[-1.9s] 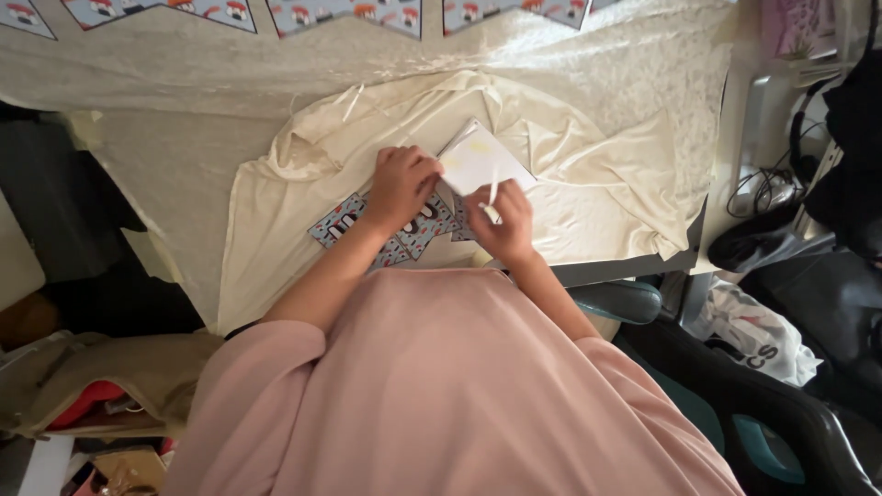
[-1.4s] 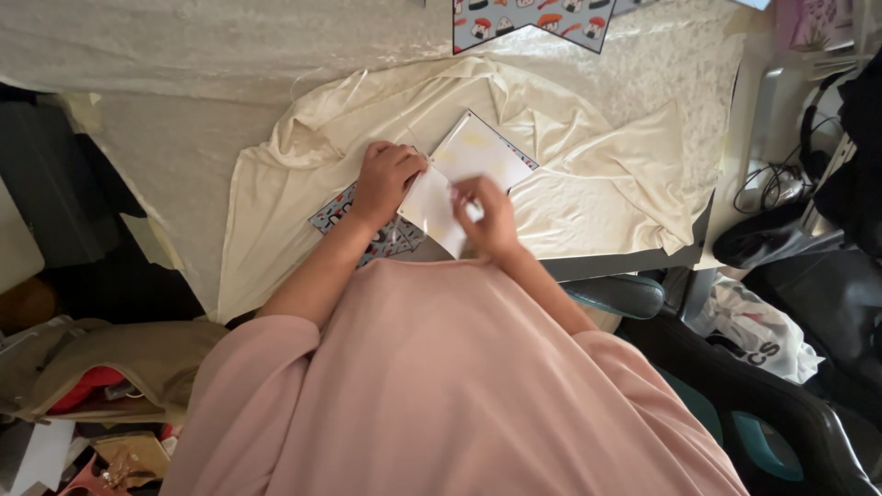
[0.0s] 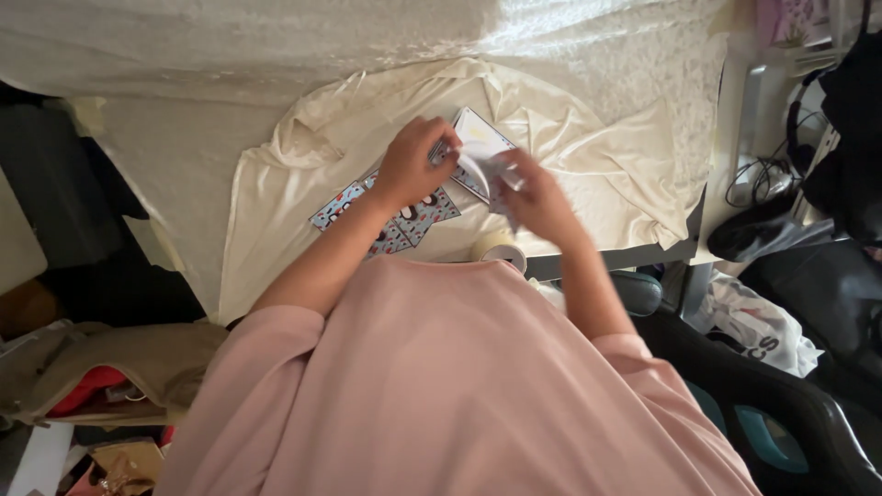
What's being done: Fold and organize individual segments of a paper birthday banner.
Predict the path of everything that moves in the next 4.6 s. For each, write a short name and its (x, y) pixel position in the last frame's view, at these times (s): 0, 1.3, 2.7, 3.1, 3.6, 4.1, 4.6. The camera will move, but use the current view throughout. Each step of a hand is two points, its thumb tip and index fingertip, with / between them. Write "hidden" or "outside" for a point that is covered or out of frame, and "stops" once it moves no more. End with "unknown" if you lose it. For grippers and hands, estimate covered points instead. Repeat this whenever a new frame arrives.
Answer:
patterned paper letter banner: (462, 176) (499, 165) (510, 170) (512, 164) (503, 171) (506, 180) (511, 188)
left hand: (454, 159)/(451, 142) (500, 139)/(498, 130) (517, 131)/(510, 132) (504, 127)/(516, 125) (510, 137)/(518, 122) (519, 156)/(513, 151) (518, 172)/(510, 163)
right hand: (501, 194)/(499, 165) (685, 82)/(633, 77) (547, 140)/(554, 138) (502, 174)/(513, 138) (519, 160)/(515, 126) (552, 146)/(548, 122) (552, 153)/(546, 131)

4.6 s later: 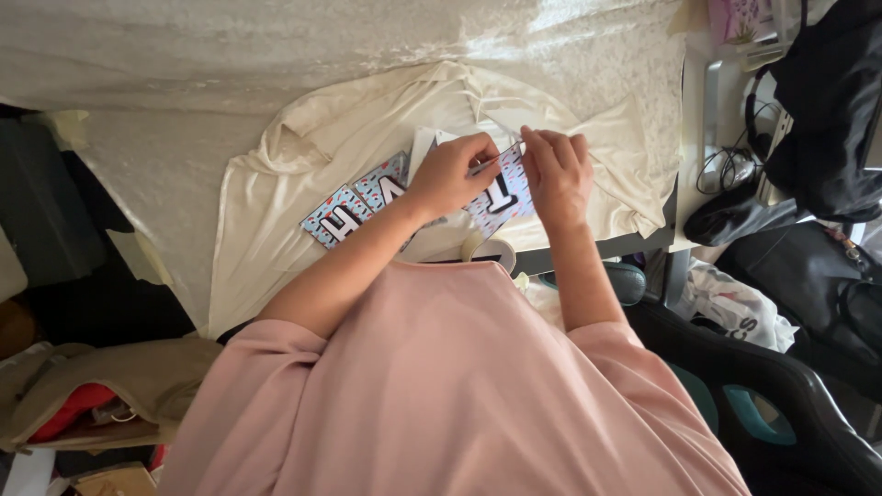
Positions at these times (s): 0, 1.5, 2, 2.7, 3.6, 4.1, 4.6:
patterned paper letter banner: (493, 186) (495, 169) (493, 161) (494, 169) stops
left hand: (499, 170)/(491, 161) (507, 160)/(506, 149) (482, 180)/(484, 175) (477, 181)/(481, 178) (477, 182)/(478, 176) (480, 178)/(480, 187) (480, 180)/(476, 179)
right hand: (533, 150)/(526, 128) (533, 142)/(546, 128) (539, 156)/(561, 131) (547, 174)/(542, 168) (561, 194)/(559, 195) (554, 212)/(553, 214) (556, 196)/(559, 201)

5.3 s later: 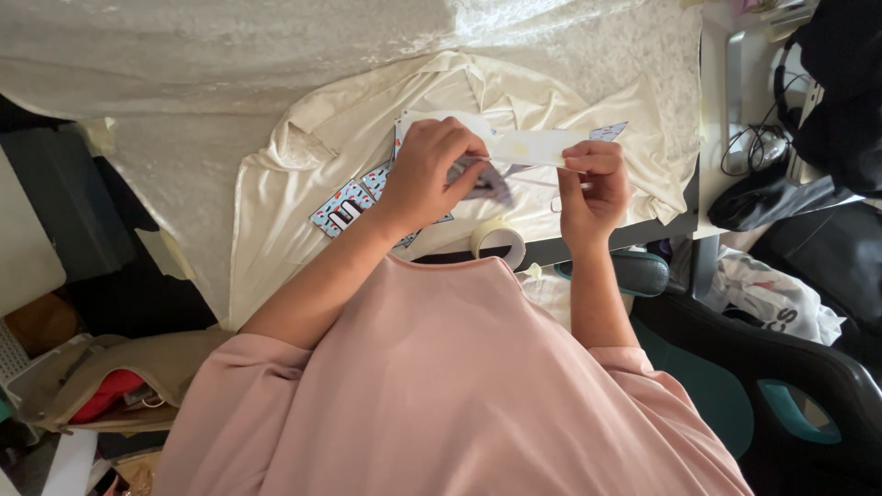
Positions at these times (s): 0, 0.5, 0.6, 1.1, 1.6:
patterned paper letter banner: (489, 165) (474, 181) (473, 181) (491, 172) (491, 175)
right hand: (563, 163)/(575, 166) (568, 151)/(581, 144) (564, 147)/(576, 141) (564, 147)/(579, 129) (561, 152)/(570, 141)

